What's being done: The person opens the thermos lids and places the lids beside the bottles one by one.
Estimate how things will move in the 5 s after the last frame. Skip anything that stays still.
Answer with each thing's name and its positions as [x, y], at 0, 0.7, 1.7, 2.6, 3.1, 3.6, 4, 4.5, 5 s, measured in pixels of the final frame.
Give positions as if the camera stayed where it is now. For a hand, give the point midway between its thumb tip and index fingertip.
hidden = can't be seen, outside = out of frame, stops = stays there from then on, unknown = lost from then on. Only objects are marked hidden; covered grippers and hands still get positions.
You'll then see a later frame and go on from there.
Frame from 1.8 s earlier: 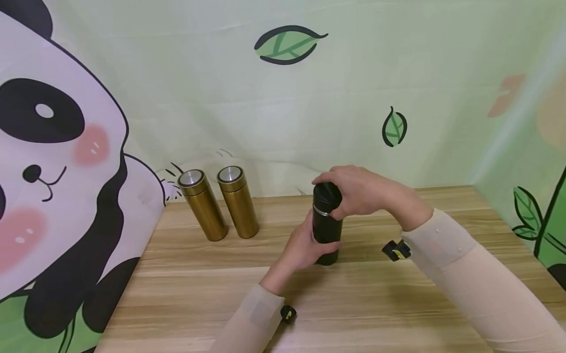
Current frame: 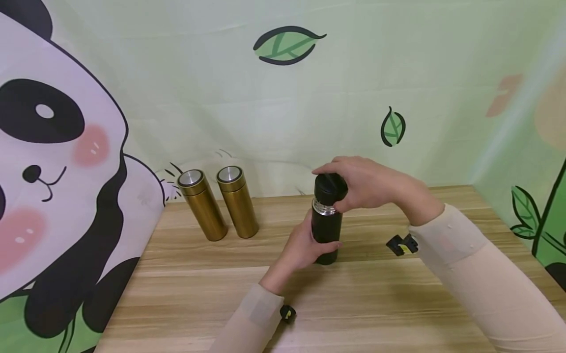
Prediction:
black thermos lid: [331, 188] [343, 184] [354, 187] [355, 196] [356, 203] [355, 213] [355, 217] [356, 224] [356, 226]
right hand: [318, 190] [327, 187] [337, 189] [337, 198] [338, 205] [339, 212] [338, 218] [340, 223] [339, 224]

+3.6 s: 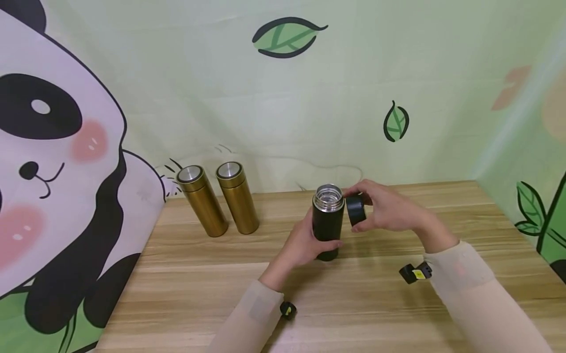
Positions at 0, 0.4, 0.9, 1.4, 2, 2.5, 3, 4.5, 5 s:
black thermos lid: [356, 210] [356, 214] [357, 221] [357, 223] [357, 227] [354, 231] [355, 233] [359, 236] [361, 236]
right hand: [340, 209] [339, 215] [341, 220] [340, 221] [340, 224] [337, 228] [338, 229] [345, 231] [348, 231]

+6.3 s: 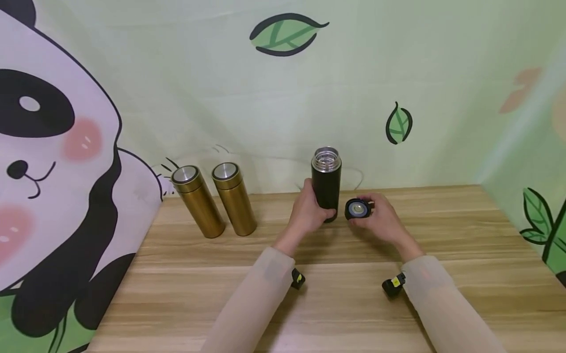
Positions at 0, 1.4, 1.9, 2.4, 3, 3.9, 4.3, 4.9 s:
black thermos lid: [357, 210] [352, 199] stops
left hand: [321, 196] [320, 185] [320, 184] [317, 186] [308, 195] [289, 222] [276, 223] [253, 224]
right hand: [345, 206] [342, 197] [342, 195] [344, 195] [351, 199] [329, 214] [317, 217] [299, 219]

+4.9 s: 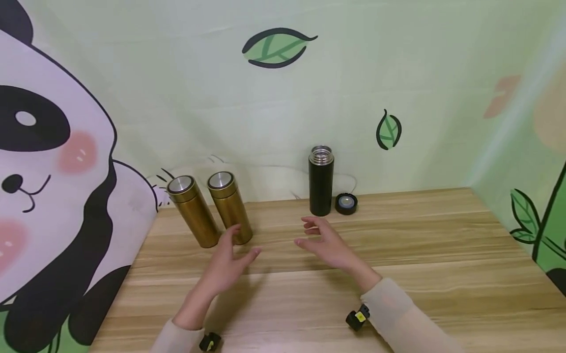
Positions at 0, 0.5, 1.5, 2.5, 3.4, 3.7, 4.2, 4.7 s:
gold thermos with lid: [230, 208] [230, 208] [230, 208] [230, 208] [233, 208] [237, 210] [249, 212] [262, 214]
left hand: [249, 231] [237, 232] [226, 219] [230, 209] [236, 208] [241, 209] [252, 211] [264, 213]
right hand: [294, 225] [280, 228] [258, 215] [247, 217] [249, 217] [252, 217] [258, 218] [268, 218]

